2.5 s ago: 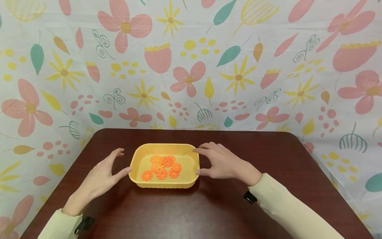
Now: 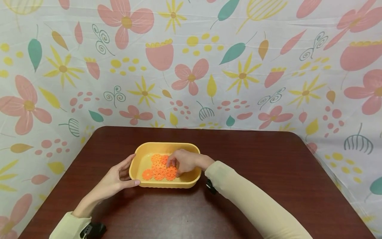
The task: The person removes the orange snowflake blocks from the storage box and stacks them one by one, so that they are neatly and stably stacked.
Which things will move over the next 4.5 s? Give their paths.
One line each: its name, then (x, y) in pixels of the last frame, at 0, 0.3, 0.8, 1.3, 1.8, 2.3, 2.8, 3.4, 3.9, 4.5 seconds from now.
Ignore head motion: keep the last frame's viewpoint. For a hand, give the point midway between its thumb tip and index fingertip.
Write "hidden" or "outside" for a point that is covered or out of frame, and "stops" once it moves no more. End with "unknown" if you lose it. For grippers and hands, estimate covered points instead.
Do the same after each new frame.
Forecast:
orange snowflake block: (172, 171) (170, 170) (170, 168) (170, 168) (170, 163) (183, 153) (203, 148) (220, 150) (226, 154) (226, 160)
right hand: (179, 173) (176, 171) (176, 169) (174, 169) (176, 164) (188, 154) (209, 149) (226, 150) (233, 155) (233, 160)

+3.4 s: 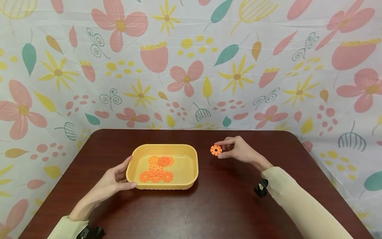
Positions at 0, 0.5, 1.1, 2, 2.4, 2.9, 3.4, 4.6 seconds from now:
orange snowflake block: (216, 150) (222, 154) (223, 160) stops
right hand: (223, 151) (229, 155) (230, 160) (230, 162) (230, 162) (230, 162) (230, 163) (194, 156)

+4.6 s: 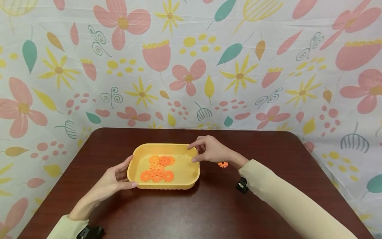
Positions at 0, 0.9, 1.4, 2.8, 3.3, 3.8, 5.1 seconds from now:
right hand: (195, 156) (176, 174) (176, 176) (176, 174) (176, 175) (177, 176) (174, 173)

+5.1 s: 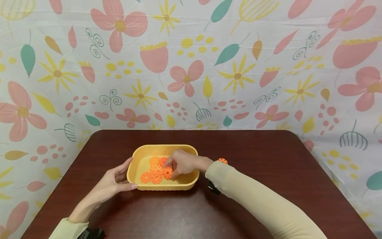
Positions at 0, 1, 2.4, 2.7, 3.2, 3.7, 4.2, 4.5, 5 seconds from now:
orange snowflake block: (167, 173) (185, 159) (224, 158) (225, 160) (225, 161) stops
right hand: (174, 174) (191, 160) (231, 158) (232, 160) (232, 162) stops

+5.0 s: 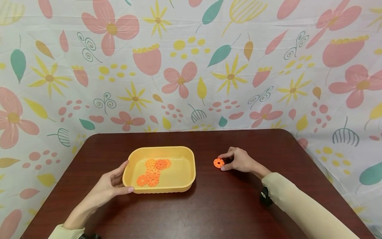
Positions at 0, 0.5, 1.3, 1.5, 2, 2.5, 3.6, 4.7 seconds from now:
right hand: (226, 163) (226, 163) (225, 164) (225, 163) (225, 164) (225, 163) (180, 164) (161, 180)

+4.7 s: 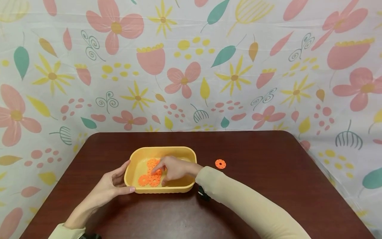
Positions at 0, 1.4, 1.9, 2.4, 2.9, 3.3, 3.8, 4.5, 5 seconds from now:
orange snowflake block: (155, 181) (157, 176) (156, 176) (158, 173) (159, 171) (165, 168) (173, 163) (200, 153) (216, 157)
right hand: (163, 180) (164, 177) (163, 177) (164, 174) (166, 172) (171, 168) (179, 163) (207, 155) (223, 158)

